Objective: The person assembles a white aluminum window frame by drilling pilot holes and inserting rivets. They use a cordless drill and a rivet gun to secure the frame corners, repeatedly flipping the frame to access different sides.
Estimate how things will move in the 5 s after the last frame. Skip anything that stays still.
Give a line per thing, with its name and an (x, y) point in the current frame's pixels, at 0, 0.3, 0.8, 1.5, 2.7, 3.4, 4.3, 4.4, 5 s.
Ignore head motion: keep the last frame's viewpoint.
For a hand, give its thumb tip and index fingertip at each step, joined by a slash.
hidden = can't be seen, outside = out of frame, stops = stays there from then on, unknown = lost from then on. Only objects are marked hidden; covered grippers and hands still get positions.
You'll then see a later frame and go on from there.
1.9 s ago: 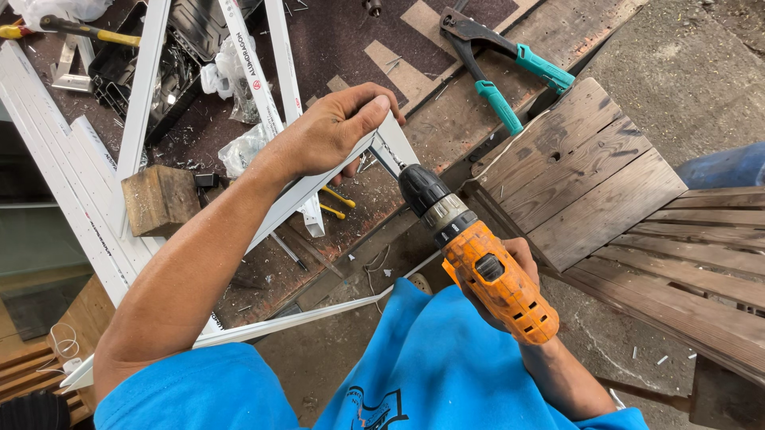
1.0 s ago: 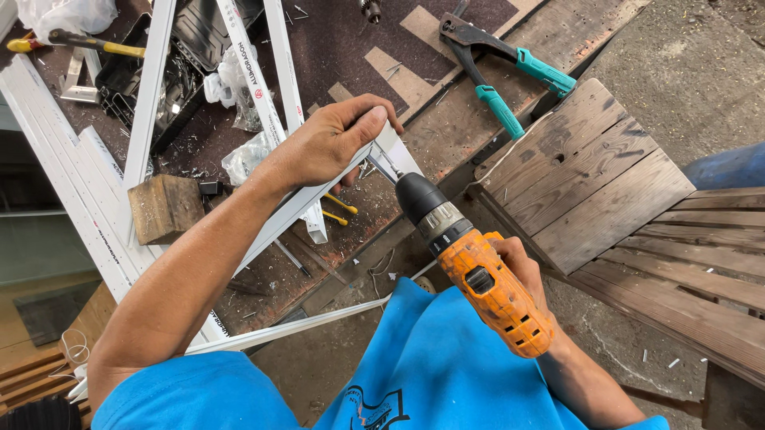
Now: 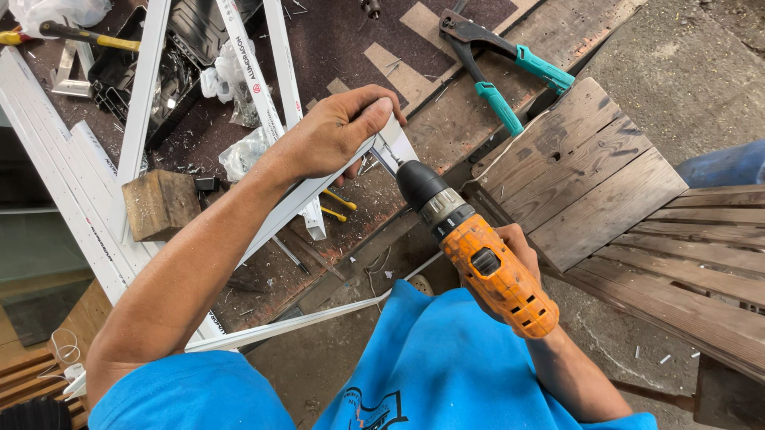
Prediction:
orange cordless drill: (478, 252) (474, 248) (473, 246) (477, 272) (462, 271) (454, 259) (450, 87) (405, 65) (355, 73)
white aluminum window frame: (279, 217) (280, 215) (280, 213) (278, 216) (271, 227) (273, 227) (288, 220) (211, 275) (240, 243)
rivet gun with teal handles: (495, 63) (495, 63) (495, 63) (495, 63) (495, 63) (495, 63) (495, 63) (495, 63) (471, 46)
left hand: (388, 106)/(401, 118) (389, 105)/(403, 117) (377, 93)/(399, 119) (373, 86)/(400, 116) (376, 92)/(401, 121) (379, 90)/(402, 119) (373, 160)/(393, 102) (365, 154)/(376, 84) (356, 218)/(346, 212)
right hand: (457, 268)/(484, 245) (456, 264)/(482, 244) (456, 262)/(480, 240) (455, 292)/(484, 264) (451, 292)/(475, 256) (444, 282)/(465, 247) (460, 143)/(473, 89) (424, 113)/(432, 64) (443, 63)/outside

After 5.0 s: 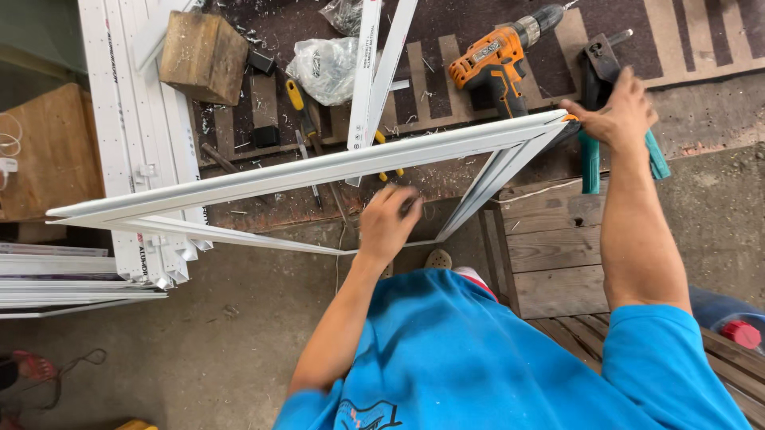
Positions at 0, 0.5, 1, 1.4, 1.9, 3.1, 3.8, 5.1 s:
white aluminum window frame: (311, 171) (311, 171) (311, 171) (311, 171) (311, 171) (304, 176) (302, 175) (296, 177)
rivet gun with teal handles: (611, 110) (672, 197) (482, 308) (470, 319) (484, 311) (531, 311) (516, 282) (468, 255)
left hand: (418, 203)/(412, 193) (449, 160)/(448, 151) (463, 206)/(469, 193) (461, 217)/(465, 204) (499, 280)/(483, 206) (514, 213)/(512, 154) (512, 225)/(508, 148) (512, 225)/(519, 148)
right hand: (565, 106)/(629, 62) (702, 209)/(706, 166) (486, 308)/(504, 275) (476, 309)/(496, 276) (479, 292)/(497, 265) (492, 272)/(492, 238) (488, 238)/(490, 240) (432, 274)/(447, 246)

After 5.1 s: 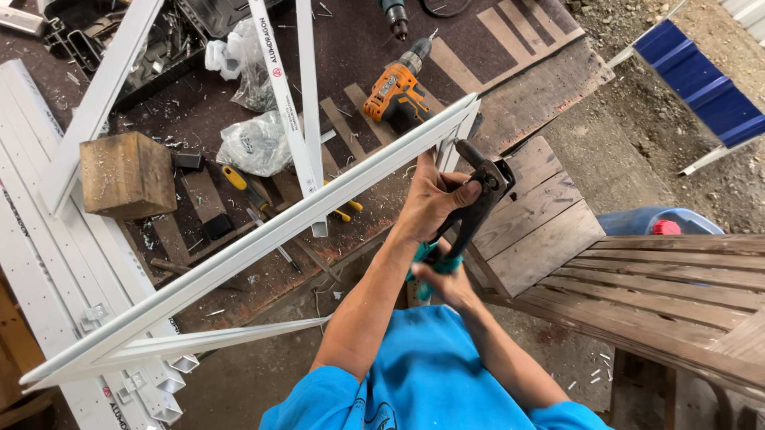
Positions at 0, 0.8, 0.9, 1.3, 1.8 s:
rivet gun with teal handles: (465, 215) (473, 226) (467, 226) (458, 228) (448, 222)
right hand: (419, 276)/(417, 248) (470, 322)/(453, 255) (459, 307)/(448, 252) (423, 292)/(420, 252) (398, 268)/(404, 253)

